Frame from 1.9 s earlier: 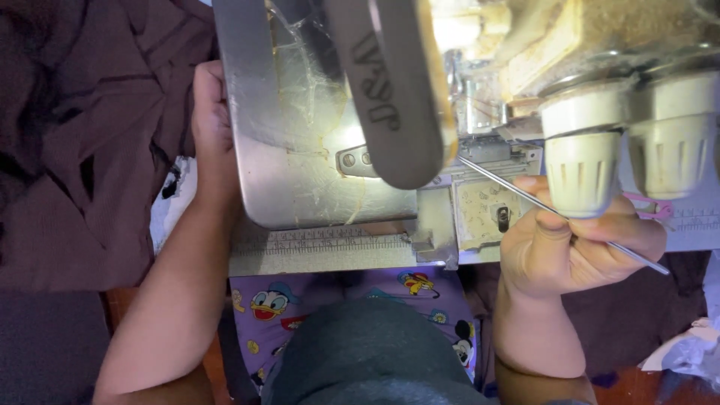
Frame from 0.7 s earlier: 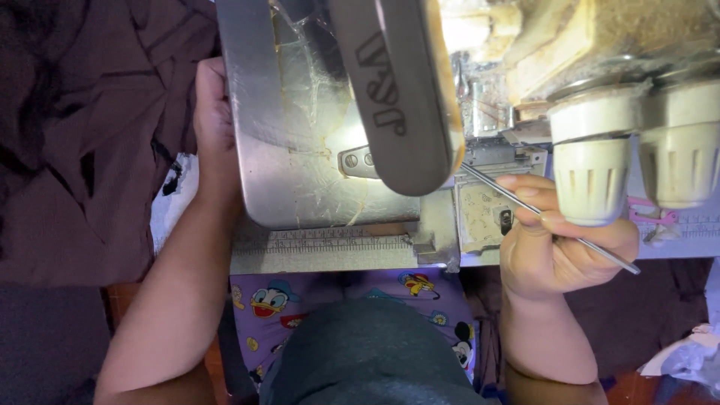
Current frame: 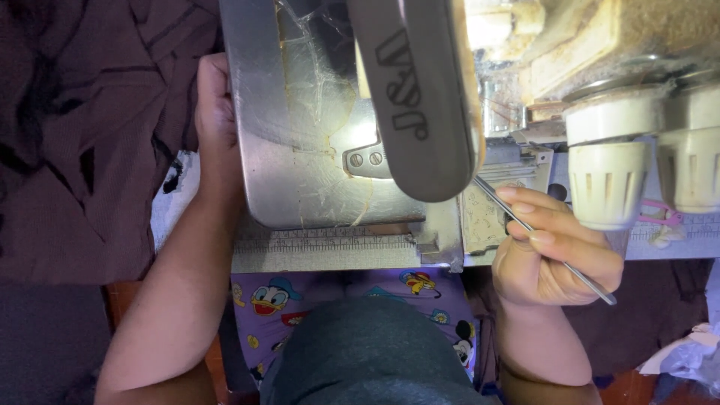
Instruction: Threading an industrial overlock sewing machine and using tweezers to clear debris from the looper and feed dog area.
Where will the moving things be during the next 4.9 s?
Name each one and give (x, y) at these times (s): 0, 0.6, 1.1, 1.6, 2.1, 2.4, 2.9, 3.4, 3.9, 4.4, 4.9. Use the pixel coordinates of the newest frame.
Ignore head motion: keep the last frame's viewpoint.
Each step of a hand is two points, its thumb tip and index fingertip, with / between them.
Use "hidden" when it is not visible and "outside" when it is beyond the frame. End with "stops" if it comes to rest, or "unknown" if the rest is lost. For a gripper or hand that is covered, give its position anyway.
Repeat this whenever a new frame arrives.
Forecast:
long metal tweezers: (536, 232) (533, 234) (534, 233) (544, 216) (554, 219) (546, 220) (537, 228) (532, 222) (527, 224) (531, 224) (535, 222)
left hand: (263, 98)/(251, 86) (261, 99)/(251, 87) (270, 100)/(252, 85) (281, 101)/(252, 72) (268, 98)/(250, 78) (270, 103)/(250, 78) (281, 100)/(252, 74) stops
right hand: (521, 236)/(548, 241) (516, 233)/(545, 245) (518, 230)/(544, 241) (536, 201)/(574, 233) (538, 216)/(583, 232) (537, 221)/(579, 236) (533, 227)/(568, 247) (527, 218)/(558, 238) (521, 215)/(554, 242) (527, 216)/(562, 245) (526, 220)/(568, 240)

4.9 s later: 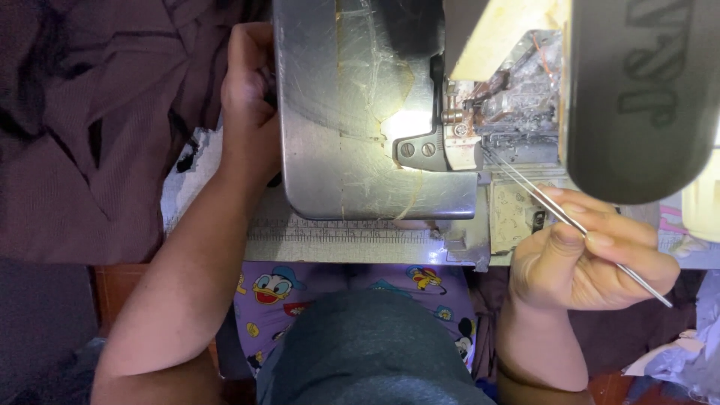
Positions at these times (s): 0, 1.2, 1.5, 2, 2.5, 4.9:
long metal tweezers: (577, 225) (593, 234) (591, 240) (586, 240) (586, 240) hidden
left hand: (316, 84)/(289, 47) (309, 82)/(287, 59) (278, 66)/(280, 59) (289, 70)/(286, 55) (300, 77)/(287, 57) (310, 79)/(289, 51)
right hand: (570, 223)/(611, 246) (583, 218)/(620, 251) (577, 232)/(618, 251) (569, 235)/(597, 244) (575, 225)/(595, 241) unknown

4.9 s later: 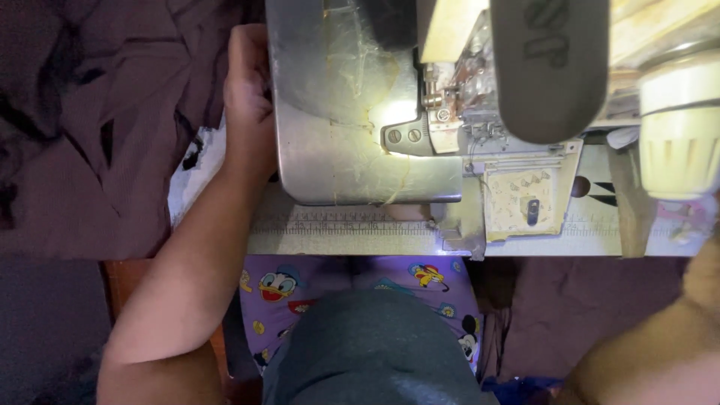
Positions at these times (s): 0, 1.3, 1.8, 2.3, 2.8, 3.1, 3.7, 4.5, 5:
long metal tweezers: hidden (590, 199) (580, 207) (576, 206) (578, 198) (597, 192) (605, 246) (615, 289) (627, 286)
thin dark sewing thread: hidden hidden hidden hidden hidden hidden (471, 190) (476, 220) (478, 216)
left hand: (305, 76)/(283, 49) (301, 73)/(278, 47) (302, 76)/(276, 48) (295, 77)/(276, 49) (293, 78)/(276, 49) (296, 76)/(278, 45) (265, 172)/(289, 176) (445, 243)/(464, 238) (479, 257)/(481, 255)

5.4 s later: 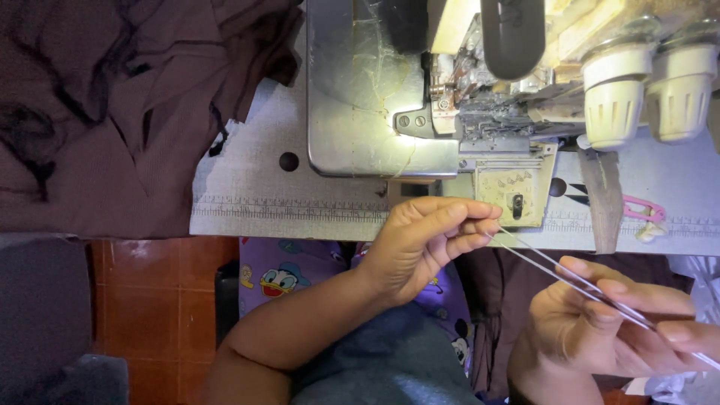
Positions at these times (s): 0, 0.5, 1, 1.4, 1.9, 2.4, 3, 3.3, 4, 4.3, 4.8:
long metal tweezers: (608, 300) (606, 205) (536, 176) (543, 179) (600, 267) (602, 271) (561, 259) (594, 258) (560, 191) (555, 197) (587, 194)
thin dark sewing thread: (478, 186) hidden hidden hidden (480, 180) (460, 181) (456, 185) (464, 195) hidden hidden hidden
left hand: (463, 211)/(488, 211) (432, 261)/(436, 243) (313, 194)/(312, 194) (327, 203)/(324, 193) (456, 201)/(472, 208) (434, 212)/(443, 221) (437, 210)/(431, 223) (382, 247)/(390, 184) (293, 109)/(303, 62) stops
right hand: (607, 298)/(671, 332) (573, 208)/(580, 187) (520, 182)/(556, 169) (536, 173)/(576, 172) (584, 254)/(640, 282) (614, 254)/(653, 285) (567, 267)/(611, 270) (589, 250)/(636, 268) (549, 179)/(591, 205) (549, 191)/(591, 215) (578, 176)/(631, 194)

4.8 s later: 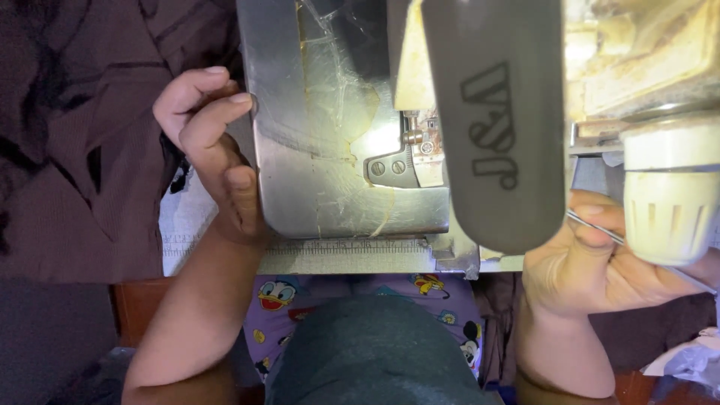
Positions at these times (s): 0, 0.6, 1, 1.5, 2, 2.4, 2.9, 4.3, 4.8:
long metal tweezers: (613, 236) (603, 203) (602, 199) (605, 211) (596, 227) (584, 249) (612, 301) (559, 235) (550, 247)
thin dark sewing thread: hidden hidden hidden hidden hidden hidden (491, 231) (467, 242) (458, 240)
left hand: (234, 173)/(242, 100) (234, 173)/(240, 100) (233, 173)/(242, 100) (235, 169)/(243, 100) (236, 169)/(245, 100) (235, 169)/(246, 100) (480, 343)/(471, 284) (473, 318)/(484, 315) (470, 313)/(481, 308)
right hand: (602, 210)/(673, 246) (593, 196)/(695, 195) (597, 197)/(696, 189) (590, 201)/(706, 196) (590, 223)/(694, 234) (582, 230)/(625, 275) (638, 295)/(680, 306) (552, 225)/(593, 253) (546, 234)/(581, 267)

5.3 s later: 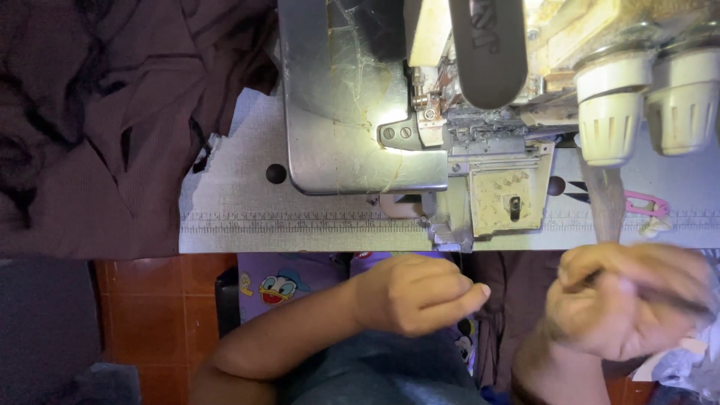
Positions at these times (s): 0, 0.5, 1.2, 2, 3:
long metal tweezers: (641, 290) (555, 309) (551, 298) (536, 256) (683, 341)
left hand: (473, 300)/(483, 291) (495, 344)/(561, 287) (543, 318)/(536, 315) (492, 267)/(500, 225) (570, 303)/(616, 291)
right hand: (603, 274)/(626, 281) (510, 310)/(502, 306) (511, 325)/(521, 265) (513, 245)/(519, 241) (651, 345)/(635, 344)

